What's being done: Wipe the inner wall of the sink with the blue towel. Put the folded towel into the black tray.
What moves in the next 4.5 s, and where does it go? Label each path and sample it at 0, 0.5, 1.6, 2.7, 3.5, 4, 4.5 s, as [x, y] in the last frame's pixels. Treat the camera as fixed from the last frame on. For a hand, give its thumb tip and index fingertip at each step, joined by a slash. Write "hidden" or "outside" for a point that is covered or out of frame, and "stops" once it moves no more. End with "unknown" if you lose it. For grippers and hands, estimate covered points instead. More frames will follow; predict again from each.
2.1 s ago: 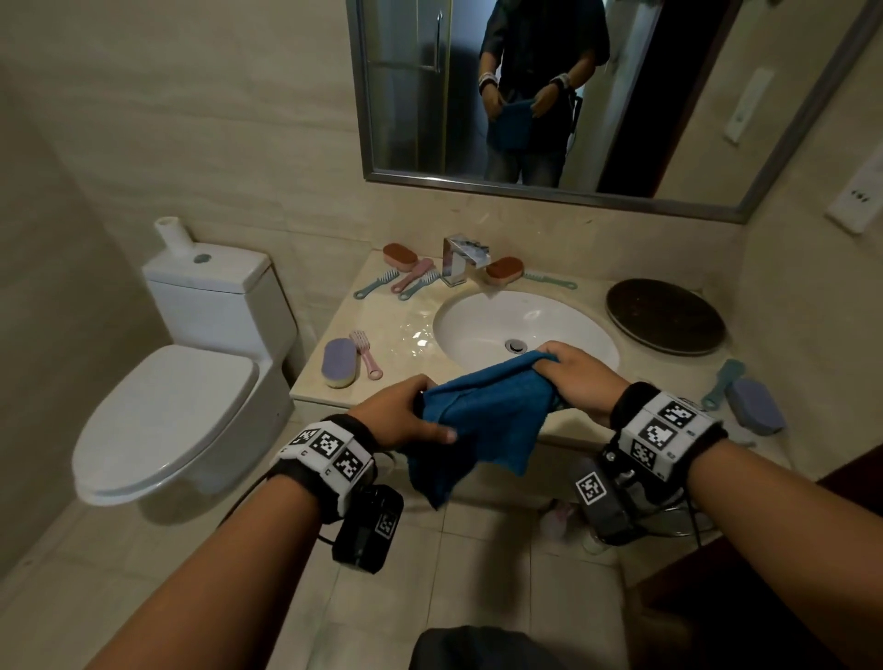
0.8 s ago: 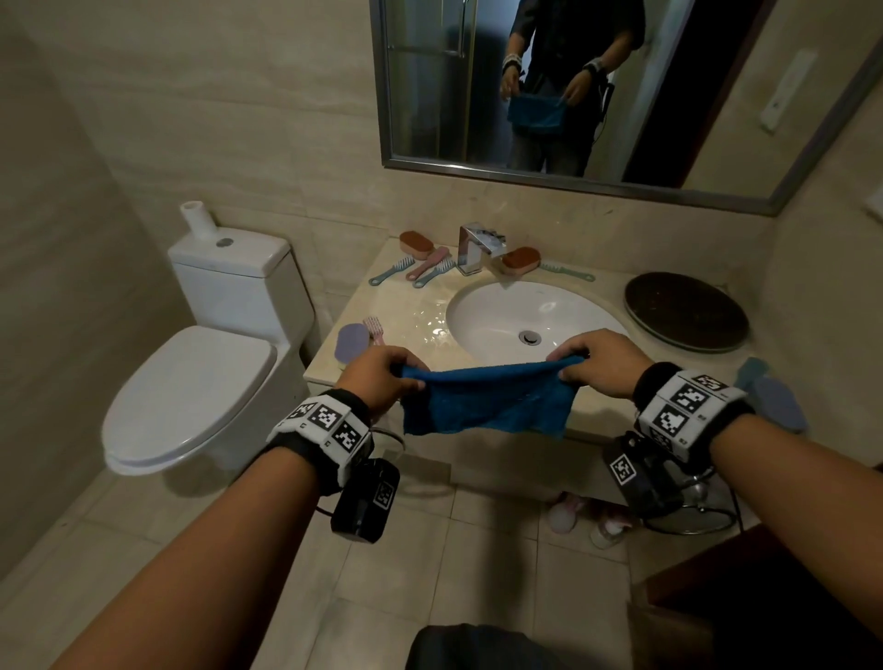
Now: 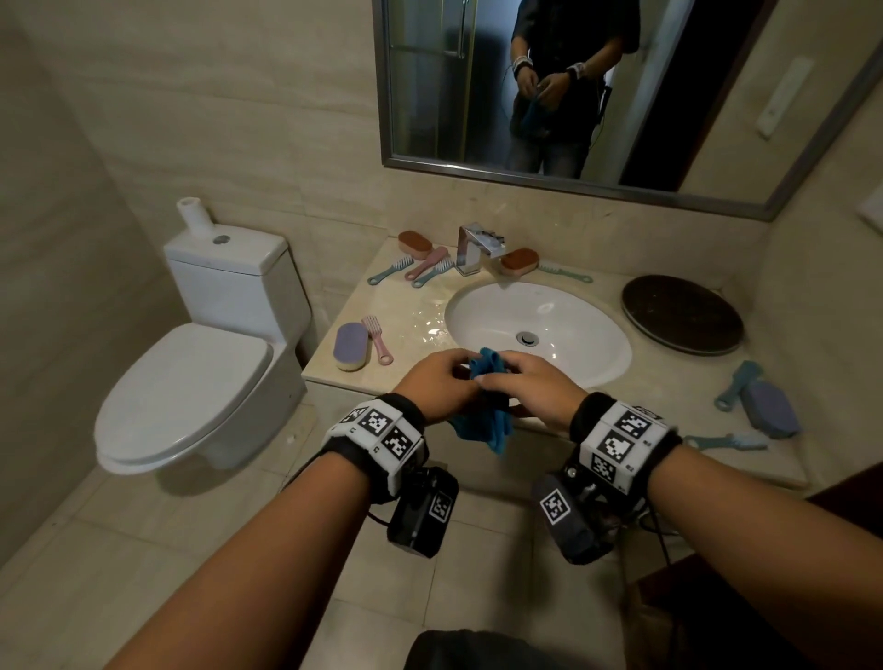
blue towel: [487, 405] [493, 388] [611, 374] [661, 290] [671, 294] [677, 288] [675, 287]
left hand: [486, 388]/[491, 364] [479, 370]/[479, 363] [596, 353]/[590, 360] [645, 274]/[654, 260] [658, 285]/[660, 273] [660, 281]/[658, 268] [679, 319]/[684, 305]
right hand: [477, 379]/[472, 366] [510, 359]/[487, 349] [648, 364]/[640, 359] [690, 285]/[688, 269] [699, 289]/[695, 281] [705, 293]/[701, 287] [728, 333]/[726, 325]

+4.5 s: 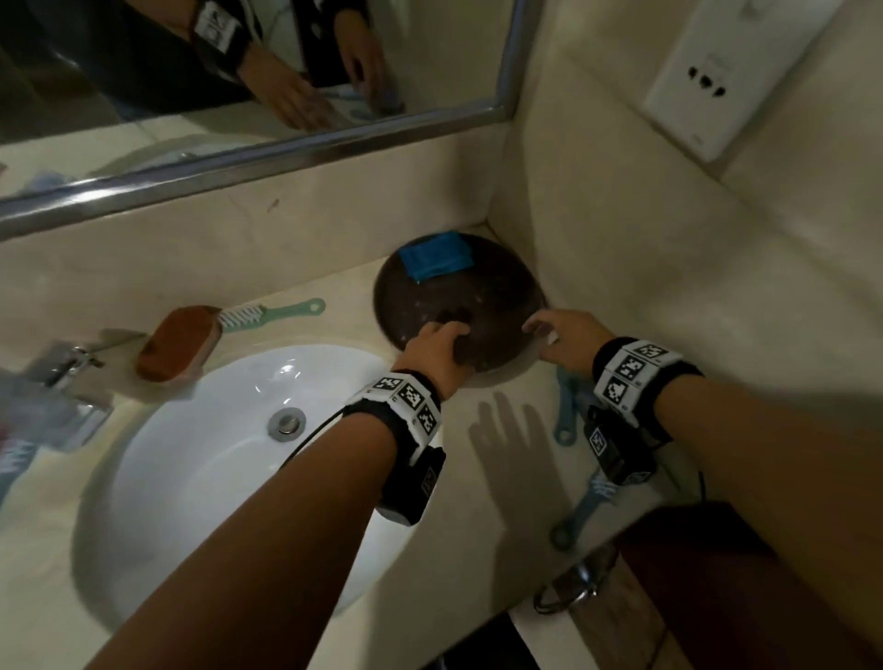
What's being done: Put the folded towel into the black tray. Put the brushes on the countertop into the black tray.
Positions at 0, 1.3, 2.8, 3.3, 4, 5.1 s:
blue handled brush: [586, 507] [609, 508] [428, 326] [409, 292] [402, 286] [426, 291]
left hand: [471, 370]/[465, 329] [567, 533]/[562, 507] [425, 366]/[421, 342] [421, 332]/[409, 320] [425, 339]/[413, 318] [556, 374]/[546, 357]
right hand: [536, 353]/[527, 330] [622, 495]/[609, 469] [434, 307]/[443, 288] [411, 305]/[406, 280] [431, 308]/[426, 288] [569, 368]/[561, 346]

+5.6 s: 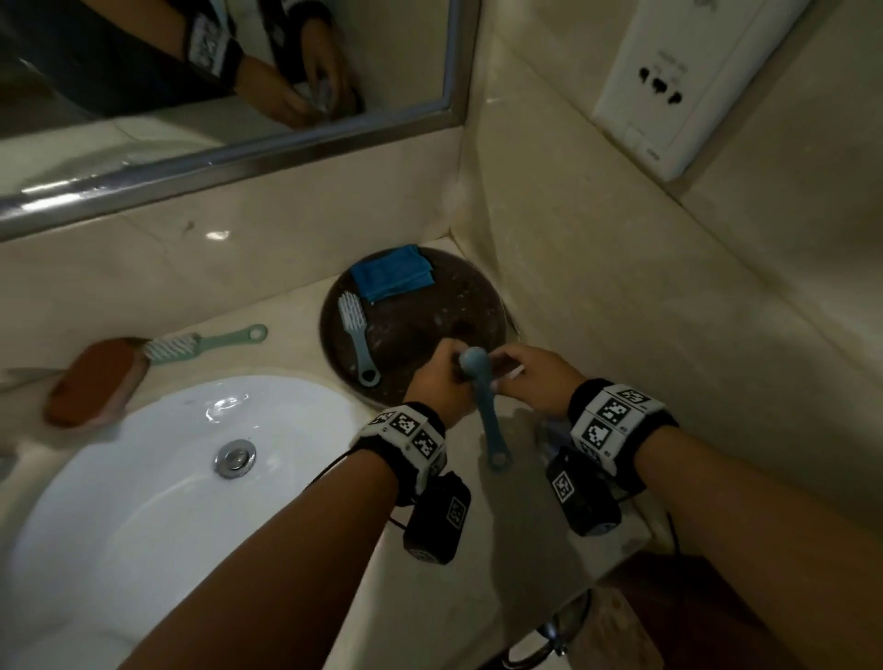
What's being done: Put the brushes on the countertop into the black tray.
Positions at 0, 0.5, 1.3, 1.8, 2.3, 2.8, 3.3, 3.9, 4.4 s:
blue handled brush: [486, 403] [403, 350] [393, 333] [377, 324] [376, 326] [371, 316] stops
left hand: [483, 384]/[478, 356] [392, 325]/[380, 319] [366, 322]/[356, 289] [361, 349]/[360, 319] [368, 354]/[360, 317] [231, 400]/[205, 350] outside outside outside
right hand: [491, 384]/[484, 364] [426, 369]/[413, 359] [393, 349]/[400, 337] [390, 328]/[383, 310] [381, 327]/[386, 318] [290, 331]/[278, 302] outside outside outside

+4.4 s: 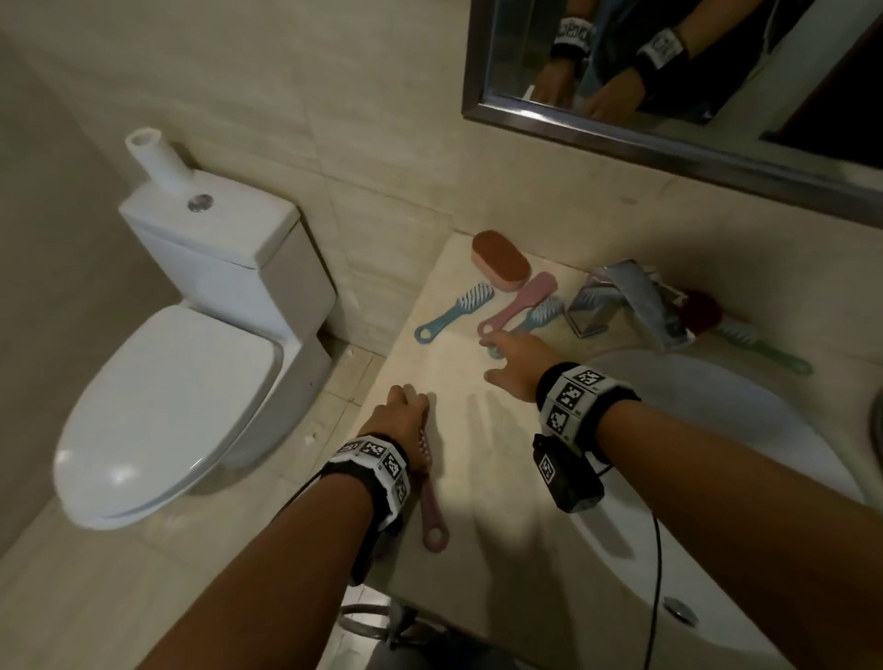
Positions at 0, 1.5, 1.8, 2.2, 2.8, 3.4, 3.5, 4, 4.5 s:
pink handled brush: [429, 490] [411, 352] [518, 353] [827, 488] outside outside outside outside outside
teal-blue handled brush: [454, 314] [467, 286] [607, 314] outside outside outside outside outside outside
left hand: [428, 462]/[422, 404] [429, 339]/[423, 287] [538, 346]/[544, 283] [850, 469]/[836, 390] outside outside outside outside outside
right hand: [488, 374]/[484, 343] [475, 277]/[479, 260] [611, 304]/[618, 279] outside outside outside outside outside outside

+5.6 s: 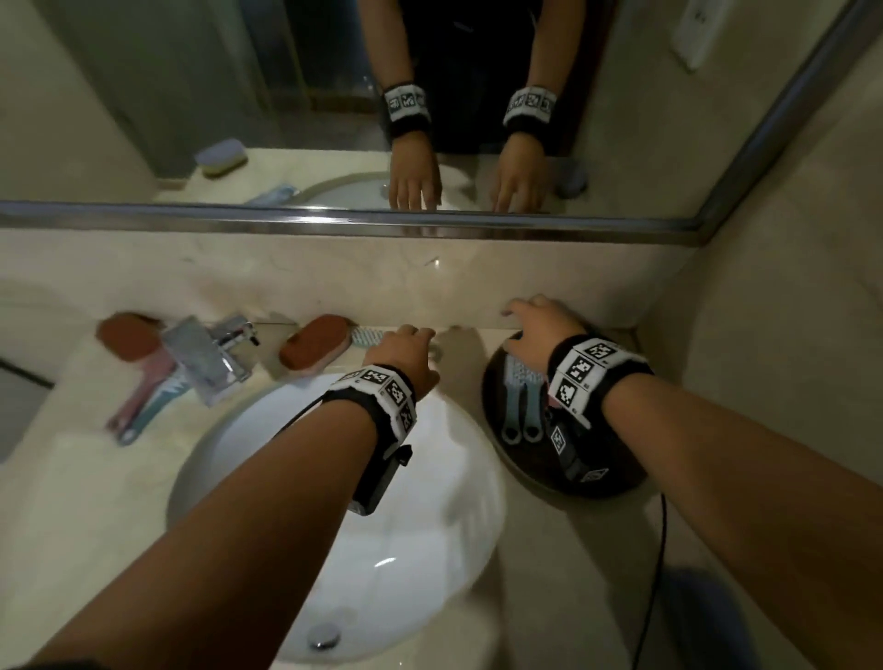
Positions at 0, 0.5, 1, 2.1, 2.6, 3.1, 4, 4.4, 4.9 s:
green handled brush: [370, 337] [370, 337] [402, 347] [430, 355] [523, 360] [592, 375] [592, 389] [598, 397] hidden
left hand: [436, 372]/[430, 328] [366, 406]/[365, 366] [365, 364]/[380, 329] [404, 356]/[404, 334] [490, 347]/[499, 326] [561, 354]/[568, 339] [569, 373]/[575, 354] [580, 377]/[579, 351] [457, 330]/[450, 269]
right hand: [510, 340]/[503, 310] [422, 369]/[420, 340] [411, 354]/[411, 332] [437, 364]/[432, 352] [538, 369]/[533, 360] [611, 391]/[601, 374] [592, 405]/[599, 400] [598, 408]/[609, 394] [521, 333]/[529, 288]

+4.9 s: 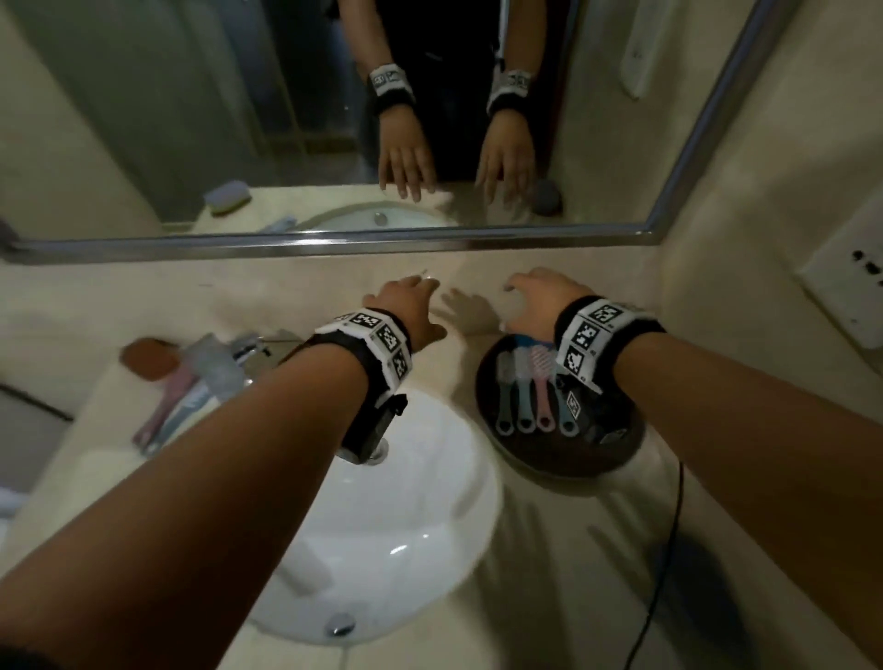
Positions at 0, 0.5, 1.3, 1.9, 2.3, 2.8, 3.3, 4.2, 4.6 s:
pink handled brush: [166, 405] [166, 405] [166, 405] [172, 385] [152, 406] [130, 414] [121, 424] [97, 375] [362, 452]
light blue handled brush: [179, 416] [179, 416] [179, 416] [175, 420] [183, 410] [190, 408] [181, 416] [144, 358] [435, 442]
left hand: [446, 327]/[437, 275] [131, 401]/[115, 348] [53, 472]/[54, 423] [163, 413]/[167, 394] [139, 426]/[142, 420] [122, 424]/[117, 425] [103, 439]/[116, 431] [82, 399]/[99, 372] [345, 483]/[365, 422]
right hand: [502, 326]/[507, 288] [257, 361]/[258, 306] [129, 428]/[139, 392] [180, 414]/[193, 385] [175, 419]/[187, 411] [181, 420]/[208, 397] [172, 431]/[198, 410] [134, 370]/[170, 361] [423, 448]/[446, 409]

